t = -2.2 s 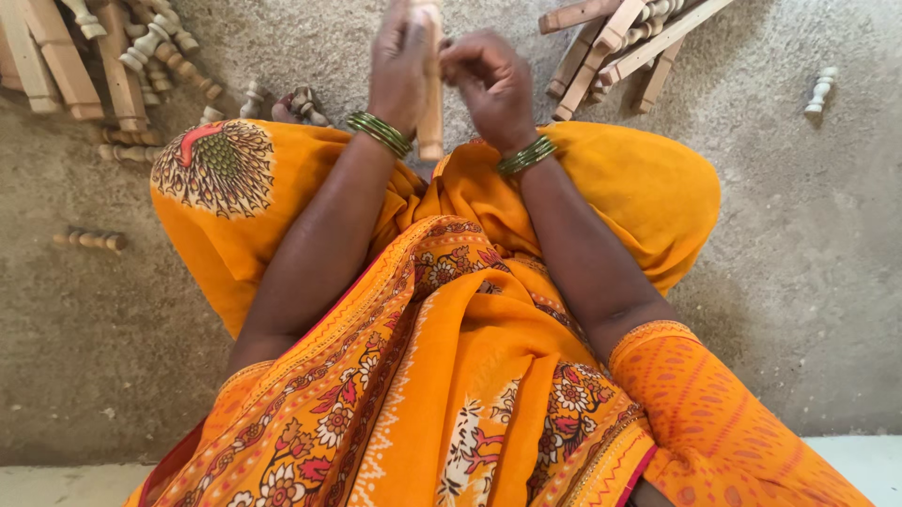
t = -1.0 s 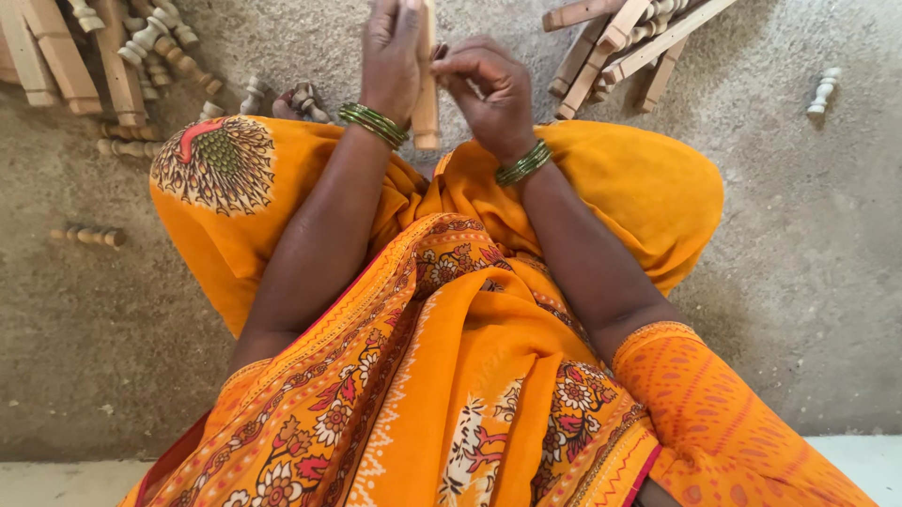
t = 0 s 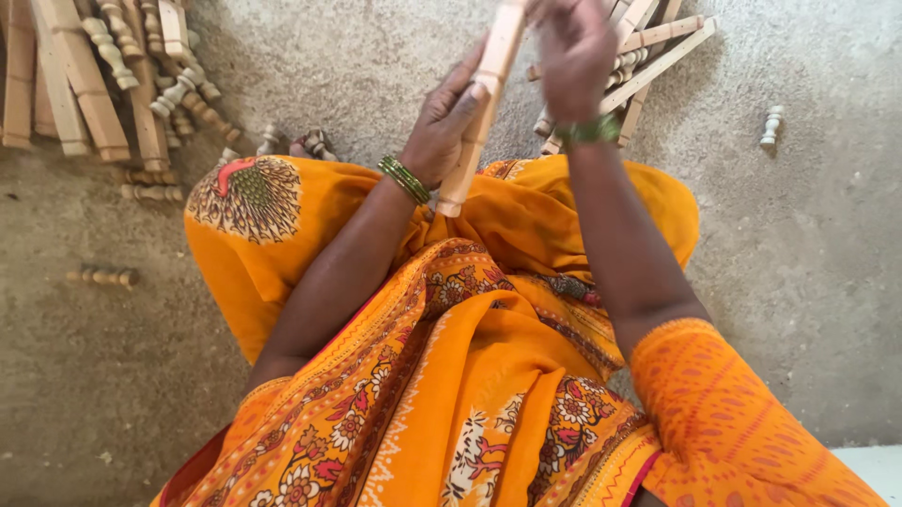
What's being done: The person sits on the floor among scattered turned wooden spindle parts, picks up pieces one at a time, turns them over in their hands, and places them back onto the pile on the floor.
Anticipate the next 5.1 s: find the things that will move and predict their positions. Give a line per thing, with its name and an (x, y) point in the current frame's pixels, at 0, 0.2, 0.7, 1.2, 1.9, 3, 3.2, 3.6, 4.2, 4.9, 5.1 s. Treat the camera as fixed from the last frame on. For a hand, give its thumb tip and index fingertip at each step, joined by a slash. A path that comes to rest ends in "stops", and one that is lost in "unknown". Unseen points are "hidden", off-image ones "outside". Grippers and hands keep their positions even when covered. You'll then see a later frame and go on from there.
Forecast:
long square wooden spindle with grooves: (489, 82) (468, 66) (453, 87) (467, 85) (459, 29) (467, 67) (472, 68) (462, 57) (467, 64) (449, 74) (458, 77)
small reddish sandpaper piece: (464, 91) (472, 88) hidden hidden (457, 19) (467, 50) (458, 57) (441, 71) (449, 66) hidden hidden
left hand: (481, 88)/(483, 39) (460, 69)/(460, 16) (436, 106)/(437, 64) (449, 105)/(453, 62) (478, 63)/outside (466, 115)/(448, 77) (458, 107)/(450, 78) (446, 102)/(440, 73) (450, 107)/(437, 91) (445, 96)/(435, 68) (447, 106)/(437, 73)
right hand: (543, 2)/(539, 9) (474, 98)/(471, 102) (460, 132)/(459, 144) (502, 5)/(502, 25) (476, 34)/(469, 34) (471, 65)/(469, 65) (510, 20)/(514, 28) (443, 93)/(445, 89) (452, 84)/(453, 78) (471, 59)/(468, 60) (540, 7)/(540, 14)

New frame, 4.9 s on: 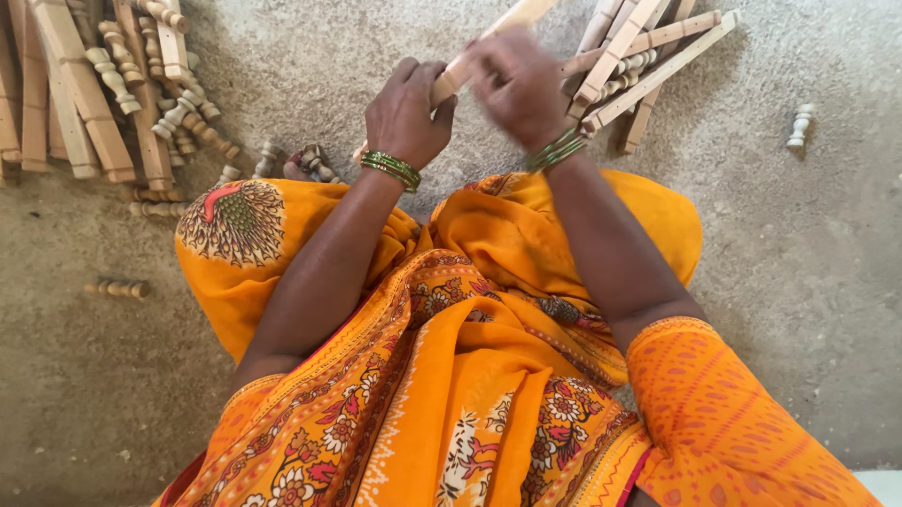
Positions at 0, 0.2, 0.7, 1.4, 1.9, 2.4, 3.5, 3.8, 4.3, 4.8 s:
left hand: (451, 100)/(440, 72) (452, 109)/(442, 76) (457, 94)/(442, 79) (454, 106)/(435, 84) (449, 101)/(431, 80) (440, 113)/(423, 93) (430, 106)/(422, 86) (445, 114)/(437, 87) stops
right hand: (476, 62)/(473, 63) (547, 4)/(547, 12) (513, 26)/(511, 26) (534, 16)/(536, 27) (518, 22)/(514, 28) (464, 71)/(468, 71) (448, 88)/(449, 86) (489, 48)/(492, 47) (503, 40)/(506, 46) (538, 22)/(540, 42)

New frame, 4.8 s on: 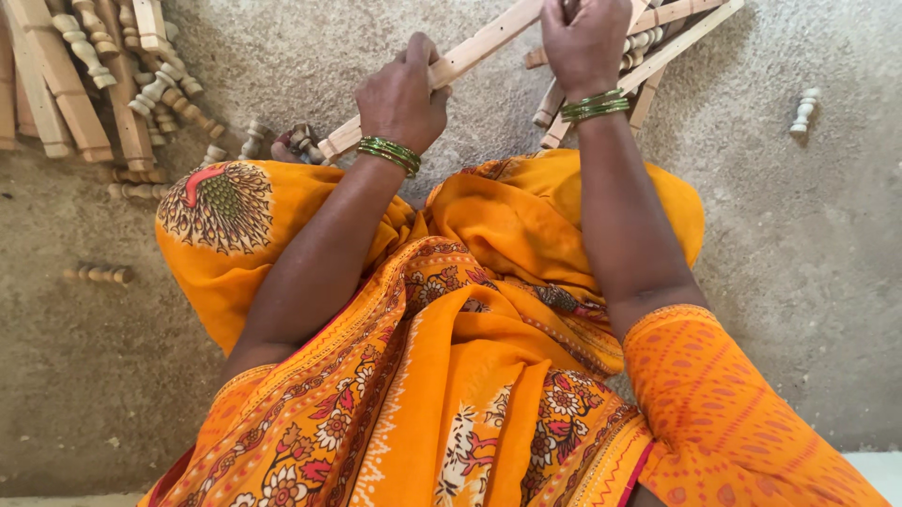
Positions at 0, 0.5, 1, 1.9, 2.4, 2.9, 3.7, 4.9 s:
long square wooden spindle with grooves: (451, 66) (441, 63) (440, 63) (440, 65) (438, 63) (422, 52) (432, 59) (423, 61)
left hand: (444, 88)/(429, 62) (444, 82)/(425, 65) (450, 69)/(426, 71) (449, 78)/(432, 51) (434, 80)/(421, 60) (444, 62)/(418, 41) (439, 70)/(427, 40) (445, 76)/(425, 42)
right hand: outside/(540, 18) (514, 6)/(516, 14) (507, 15)/(512, 27) outside/(538, 16) unknown

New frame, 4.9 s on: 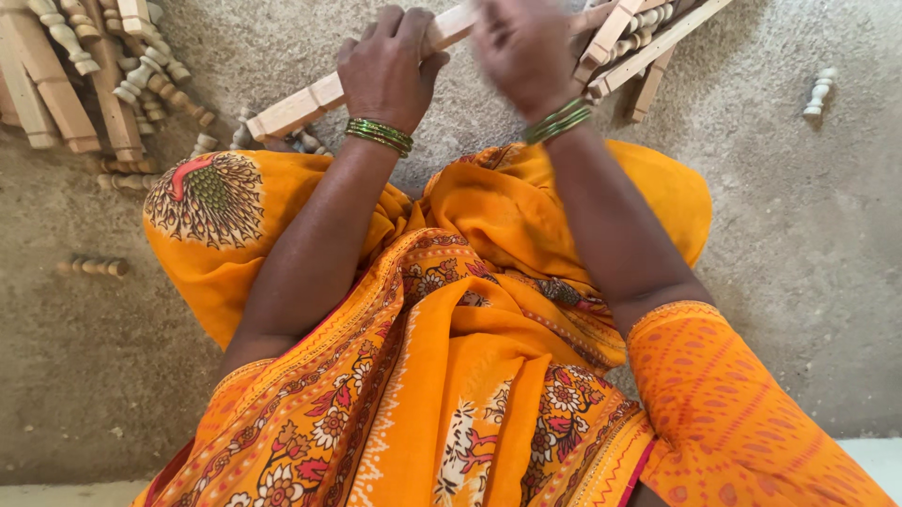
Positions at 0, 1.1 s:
right hand: (478, 17)/(480, 25) outside/(550, 11)

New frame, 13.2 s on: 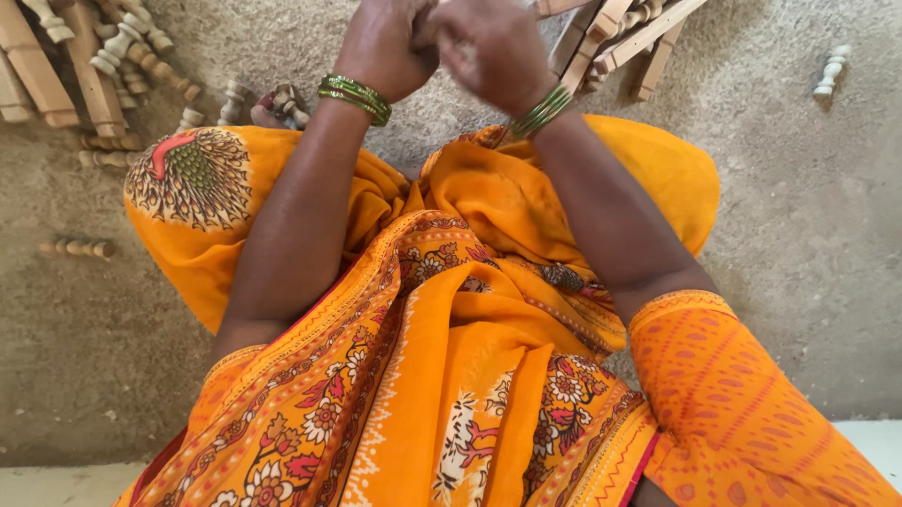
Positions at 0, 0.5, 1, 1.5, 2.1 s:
long square wooden spindle with grooves: (427, 25) (434, 25) (443, 24) (452, 30) (452, 21)
left hand: (436, 40)/(427, 29) (436, 43)/(433, 27) (434, 54)/(436, 24) (439, 63)/(438, 20) (442, 43)/(442, 4)
right hand: (446, 24)/(454, 27) (464, 29)/(460, 23) outside/(489, 10) outside outside

